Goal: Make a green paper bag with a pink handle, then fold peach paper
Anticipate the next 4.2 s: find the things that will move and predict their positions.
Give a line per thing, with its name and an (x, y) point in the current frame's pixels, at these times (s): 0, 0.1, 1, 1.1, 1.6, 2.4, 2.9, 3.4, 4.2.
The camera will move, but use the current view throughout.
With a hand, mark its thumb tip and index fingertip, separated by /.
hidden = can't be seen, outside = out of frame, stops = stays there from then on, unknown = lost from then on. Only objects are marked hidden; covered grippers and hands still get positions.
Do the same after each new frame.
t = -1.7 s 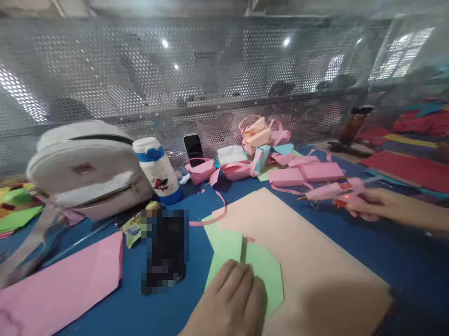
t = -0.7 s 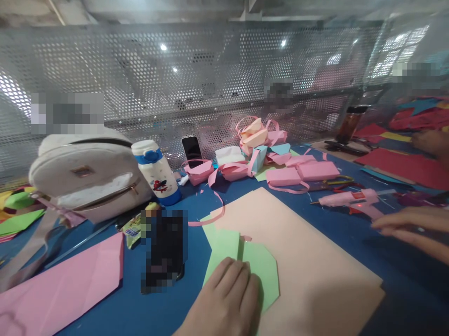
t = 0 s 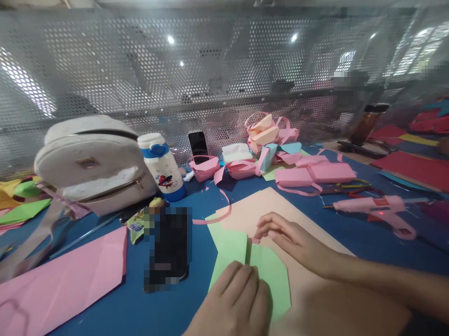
right hand: (267, 231)/(258, 231) (267, 232)/(259, 232) (268, 243)/(255, 246) stops

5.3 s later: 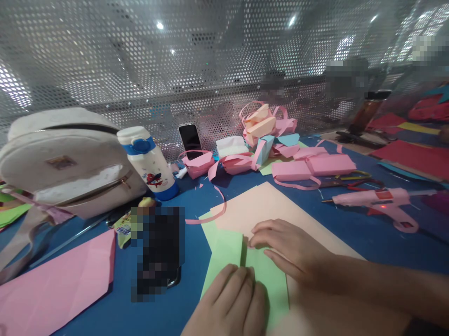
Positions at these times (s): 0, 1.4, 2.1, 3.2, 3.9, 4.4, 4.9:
right hand: (268, 249)/(252, 251) (267, 253)/(248, 247) (267, 251)/(247, 244) (267, 251)/(249, 245) (269, 250)/(250, 245) (268, 249)/(250, 246) (270, 247)/(248, 238)

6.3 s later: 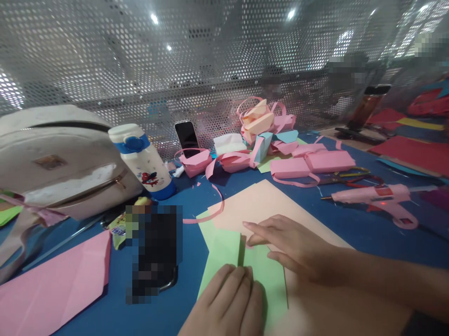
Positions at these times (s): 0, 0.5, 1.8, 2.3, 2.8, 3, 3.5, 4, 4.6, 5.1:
green paper bag: (243, 269) (243, 269) (247, 291) (230, 288) (258, 275) (268, 276) (270, 295) (233, 260) (240, 273) (240, 281)
pink paper handle strip: hidden hidden outside (290, 271) hidden hidden hidden (267, 225) (273, 238) (271, 250)
left hand: (253, 302)/(260, 286) (252, 300)/(260, 287) (215, 320)/(229, 227) outside/(113, 210) (265, 313)/(171, 243) outside/(204, 237) (253, 261)/(247, 265) (216, 237)/(218, 253) (218, 242)/(219, 261) (218, 244)/(214, 274)
right hand: (270, 253)/(245, 227) (270, 253)/(243, 231) (285, 285)/(274, 294) outside/(274, 324) outside/(261, 223) (284, 247)/(250, 227) (260, 253)/(253, 258) (282, 217)/(275, 216) (281, 229)/(280, 238) (268, 259)/(278, 259)

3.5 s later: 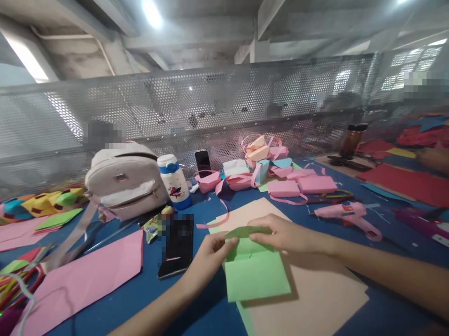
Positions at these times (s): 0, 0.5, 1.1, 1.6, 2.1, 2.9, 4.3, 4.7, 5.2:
green paper bag: (254, 264) (234, 248) (237, 254) (237, 259) (239, 259) (237, 264) (239, 259) (236, 260) (243, 275)
pink paper handle strip: hidden (258, 225) (260, 232) (259, 241) (259, 240) hidden hidden hidden (250, 236)
left hand: (243, 238)/(242, 250) (222, 230)/(224, 246) (223, 232)/(224, 249) (224, 232)/(220, 257) (225, 232)/(224, 255) (238, 235)/(242, 221) (247, 229)/(236, 238) (248, 235)/(243, 229) (250, 239)/(238, 244)
right hand: (249, 238)/(246, 244) (267, 219)/(265, 221) (264, 226)/(266, 235) (256, 244)/(264, 249) (254, 245)/(265, 247) (252, 244)/(261, 247) (249, 229)/(251, 234) (248, 236)/(253, 237) (247, 240)/(256, 242)

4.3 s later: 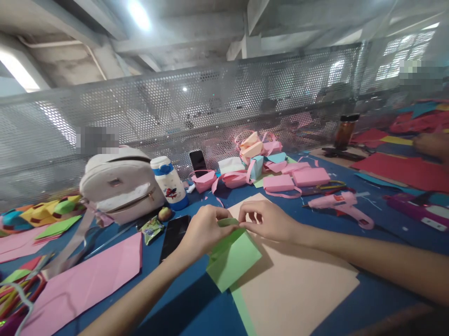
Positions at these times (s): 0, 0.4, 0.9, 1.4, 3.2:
green paper bag: (232, 254) (229, 255) (236, 268) (244, 278) (237, 258)
pink hot glue gun: (337, 201) (337, 201) (337, 201) (337, 201) (298, 231)
pink paper handle strip: hidden hidden (241, 231) (248, 244) (236, 222)
left hand: (239, 225)/(230, 234) (240, 230)/(237, 225) (242, 234)/(231, 240) (251, 247)/(233, 252) (233, 227)/(233, 229)
right hand: (242, 225)/(243, 229) (240, 231)/(245, 232) (238, 235)/(248, 237) (251, 245)/(252, 245) (300, 243)/(304, 243)

